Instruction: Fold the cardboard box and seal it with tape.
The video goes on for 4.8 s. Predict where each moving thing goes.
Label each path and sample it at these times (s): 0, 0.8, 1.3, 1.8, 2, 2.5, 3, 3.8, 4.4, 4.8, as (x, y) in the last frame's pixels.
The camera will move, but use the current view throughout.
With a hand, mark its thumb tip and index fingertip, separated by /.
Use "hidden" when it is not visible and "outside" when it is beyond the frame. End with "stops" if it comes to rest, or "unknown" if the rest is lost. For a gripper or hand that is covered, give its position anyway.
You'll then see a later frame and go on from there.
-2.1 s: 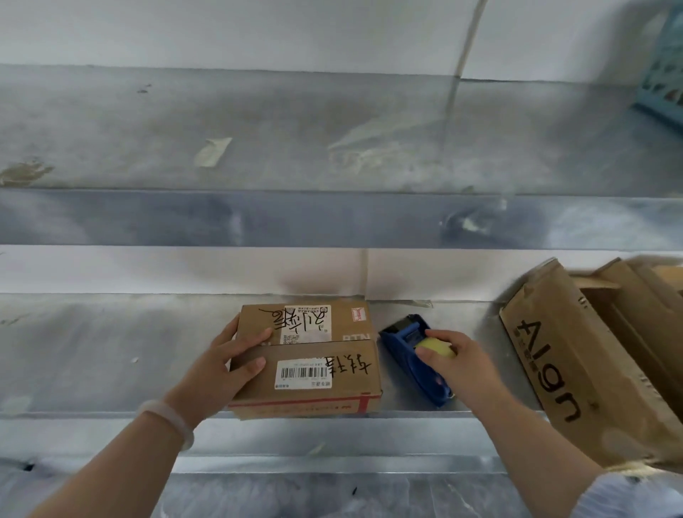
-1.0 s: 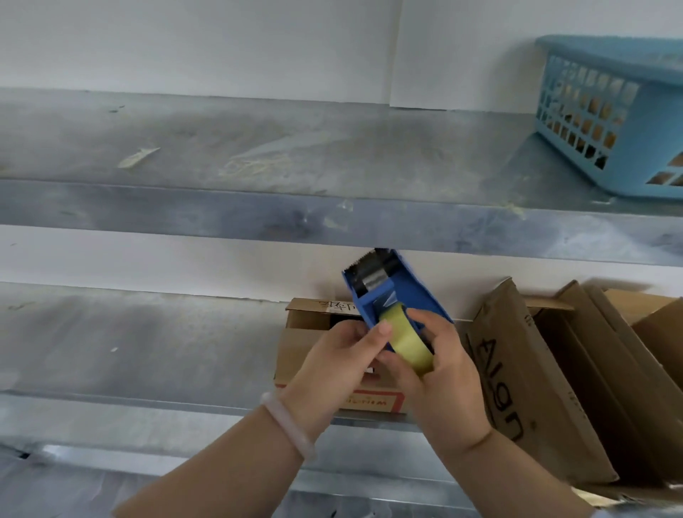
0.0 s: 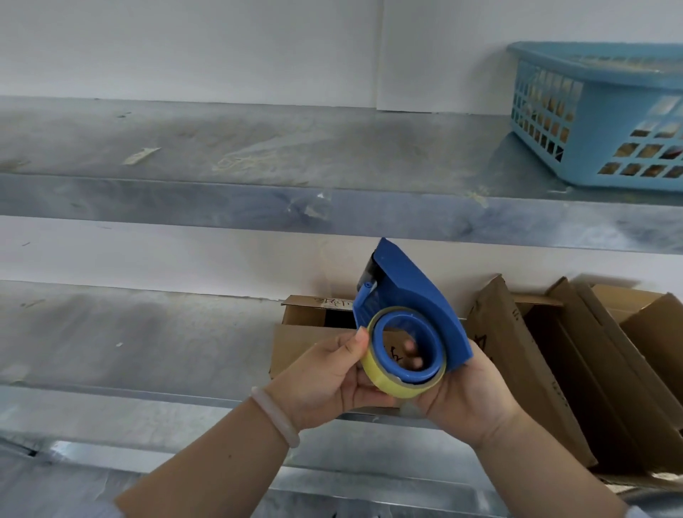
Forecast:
small labeled cardboard box: (331, 342) (339, 348) (327, 347) (328, 348) (331, 352) (329, 351) (329, 351) (335, 356) stops
blue tape dispenser with tape roll: (409, 318) (375, 306) (346, 310) (340, 312) (338, 313) (337, 313) (342, 319) (332, 322) (334, 320) (347, 321)
left hand: (366, 325)/(401, 338) (309, 332)/(307, 317) (293, 307)/(307, 315) (287, 300)/(292, 306) (291, 307)/(292, 311) (293, 302)/(291, 312) (277, 303)/(279, 311) (281, 321)/(284, 336) (289, 307)/(290, 304) (294, 308)/(292, 304)
right hand: (430, 323)/(395, 326) (399, 287)/(382, 274) (358, 296)/(349, 284) (353, 300)/(343, 285) (351, 299)/(342, 283) (344, 303)/(333, 281) (347, 314)/(332, 286) (334, 316)/(319, 292) (335, 315)/(319, 289) (348, 318)/(332, 290)

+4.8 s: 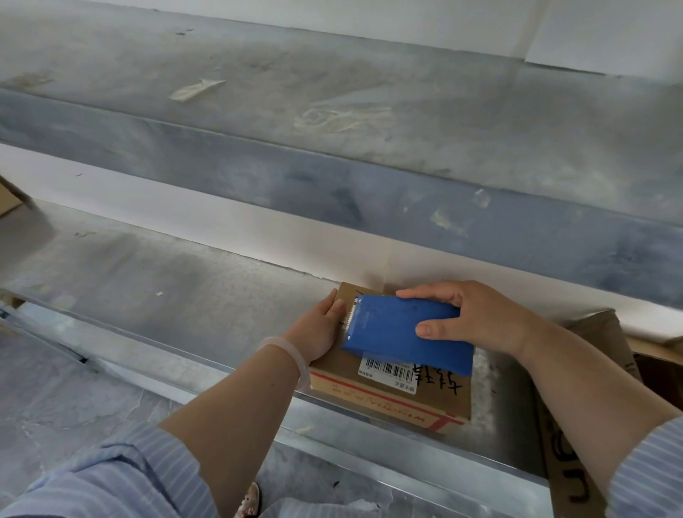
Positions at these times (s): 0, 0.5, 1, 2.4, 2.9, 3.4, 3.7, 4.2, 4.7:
small labeled cardboard box: (388, 368) (387, 358) (351, 350) (343, 350) (345, 350) (347, 352) (343, 352) (341, 350) (330, 345)
blue tape dispenser with tape roll: (410, 333) (474, 350) (431, 349) (482, 381) (523, 401) (464, 396) (498, 377) (499, 380) (477, 379)
left hand: (342, 295)/(340, 288) (341, 295)/(344, 289) (308, 291)/(297, 268) (390, 368)/(399, 319) (389, 369)/(399, 319) (388, 369)/(400, 319) (391, 368)/(399, 316) (386, 366)/(394, 315) (371, 355)/(380, 312)
right hand: (411, 330)/(398, 292) (478, 346)/(453, 305) (427, 344)/(416, 307) (479, 375)/(465, 334) (513, 389)/(498, 346) (442, 381)/(443, 347) (483, 365)/(485, 331) (476, 417)/(471, 362) (443, 422)/(458, 379)

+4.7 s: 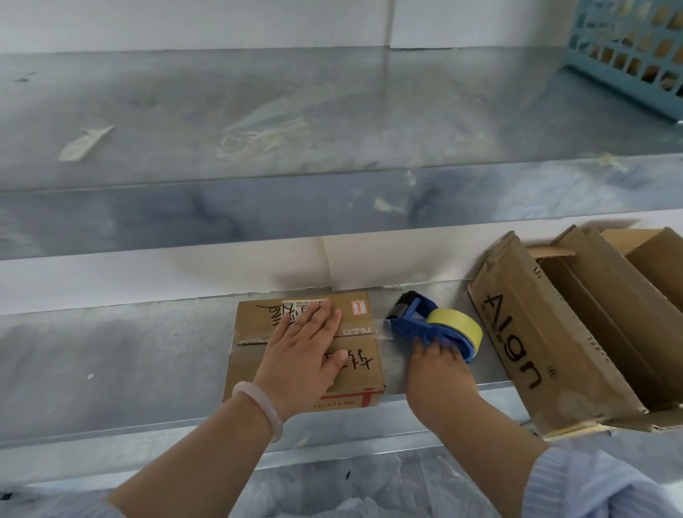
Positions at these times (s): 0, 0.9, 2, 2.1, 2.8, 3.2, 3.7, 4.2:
small labeled cardboard box: (305, 350) (302, 349) (295, 345) (295, 345) (312, 353) (332, 340) stops
blue tape dispenser with tape roll: (435, 326) (428, 329) (428, 329) (428, 329) (428, 329) (428, 329) (446, 347) (453, 356)
left hand: (345, 343)/(339, 301) (278, 319)/(234, 299) (278, 359)/(260, 310) (279, 356)/(248, 309) (289, 389)/(268, 332) (326, 400)/(286, 337) (431, 355)/(428, 329) (468, 364)/(454, 360)
right hand: (422, 373)/(421, 333) (330, 313)/(342, 326) (305, 369)/(335, 307) (305, 369)/(346, 306) (314, 399)/(322, 351) (391, 358)/(413, 295) (433, 368)/(450, 334) (474, 391)/(460, 348)

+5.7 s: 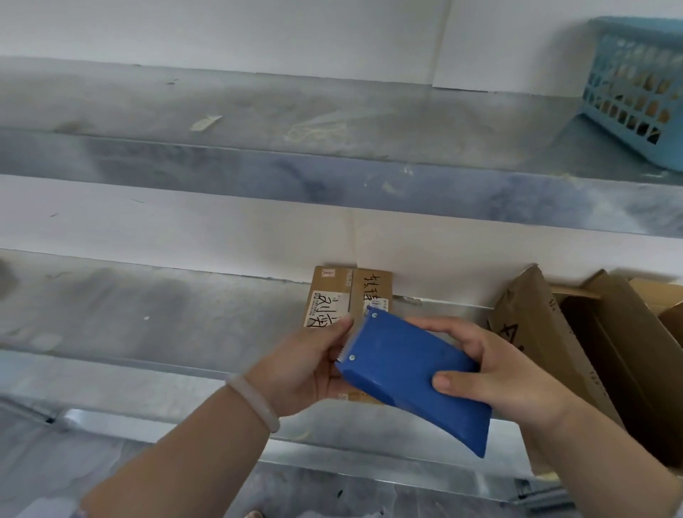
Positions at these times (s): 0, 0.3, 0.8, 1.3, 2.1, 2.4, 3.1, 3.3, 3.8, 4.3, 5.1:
small labeled cardboard box: (346, 315) (346, 315) (346, 315) (346, 315) (346, 315) (346, 315) (346, 330) (347, 330) (346, 328) stops
blue tape dispenser with tape roll: (416, 374) (417, 379) (437, 381) (462, 390) (453, 392) (452, 393) (494, 401) (453, 404) (470, 341) (448, 344) (446, 346)
left hand: (352, 319)/(370, 323) (357, 336)/(370, 341) (312, 323)/(319, 335) (269, 336)/(276, 342) (289, 358)/(297, 363) (304, 328)/(301, 313) (369, 359)/(378, 325) (371, 359)/(379, 325) (366, 351)/(374, 318) (364, 354)/(371, 318) (302, 336)/(307, 319)
right hand: (430, 378)/(406, 321) (430, 388)/(406, 327) (443, 392)/(417, 331) (469, 402)/(433, 345) (449, 400)/(422, 353) (445, 401)/(421, 352) (481, 404)/(456, 353) (432, 402)/(411, 354) (455, 352)/(452, 302) (432, 385)/(422, 345) (377, 347)/(385, 327)

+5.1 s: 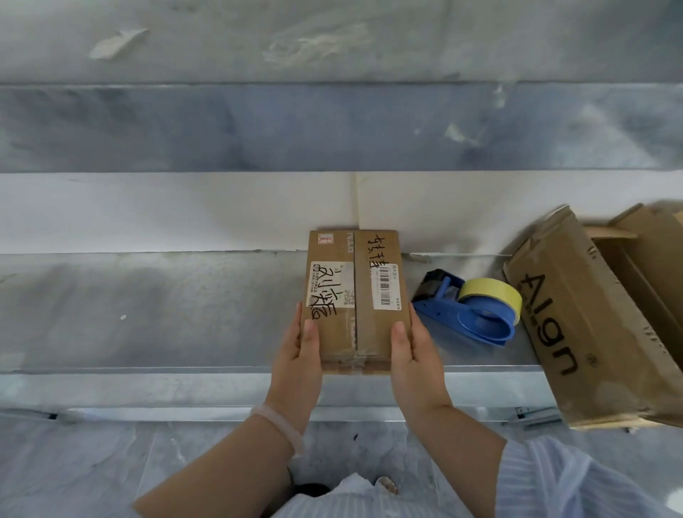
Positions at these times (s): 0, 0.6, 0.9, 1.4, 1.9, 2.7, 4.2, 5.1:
small labeled cardboard box: (355, 300) (355, 300) (355, 300) (355, 300) (354, 302) (335, 326) (359, 308) (359, 308)
blue tape dispenser with tape roll: (468, 307) (468, 307) (468, 307) (468, 307) (468, 307) (468, 307) (470, 307) (492, 286)
left hand: (310, 321)/(312, 298) (314, 320)/(304, 296) (356, 353)/(342, 306) (333, 330)/(312, 286) (306, 330)/(306, 301) (289, 331)/(255, 306) (479, 314)/(459, 259) (464, 293)/(465, 279)
right hand: (396, 322)/(401, 297) (398, 319)/(408, 295) (360, 340)/(404, 285) (374, 330)/(407, 293) (404, 326)/(404, 301) (347, 388)/(349, 321) (493, 343)/(502, 308) (548, 311)/(494, 302)

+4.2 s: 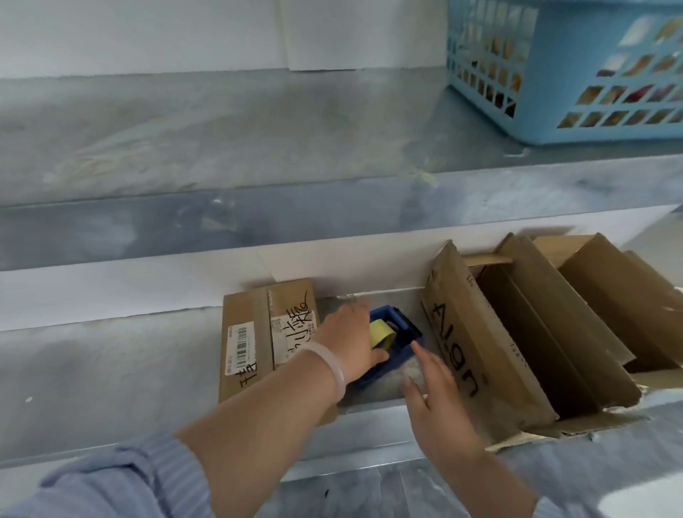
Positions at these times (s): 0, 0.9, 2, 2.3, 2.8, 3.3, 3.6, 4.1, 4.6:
blue tape dispenser with tape roll: (384, 342) (385, 322) (360, 409) (375, 405) (407, 411) (426, 398) (407, 397) (387, 403) (420, 407)
left hand: (387, 348)/(368, 297) (344, 334)/(355, 319) (291, 361)/(313, 370) (243, 349)/(253, 358) (199, 400)/(208, 403) (206, 411)/(211, 407) (212, 411)/(219, 400) (278, 377)/(278, 338) (308, 388)/(317, 345)
right hand: (402, 375)/(410, 340) (431, 340)/(389, 337) (371, 435)/(347, 361) (390, 438)/(348, 367) (416, 446)/(363, 375) (427, 424)/(381, 366) (398, 419)/(363, 371) (374, 421)/(345, 378) (414, 425)/(381, 371)

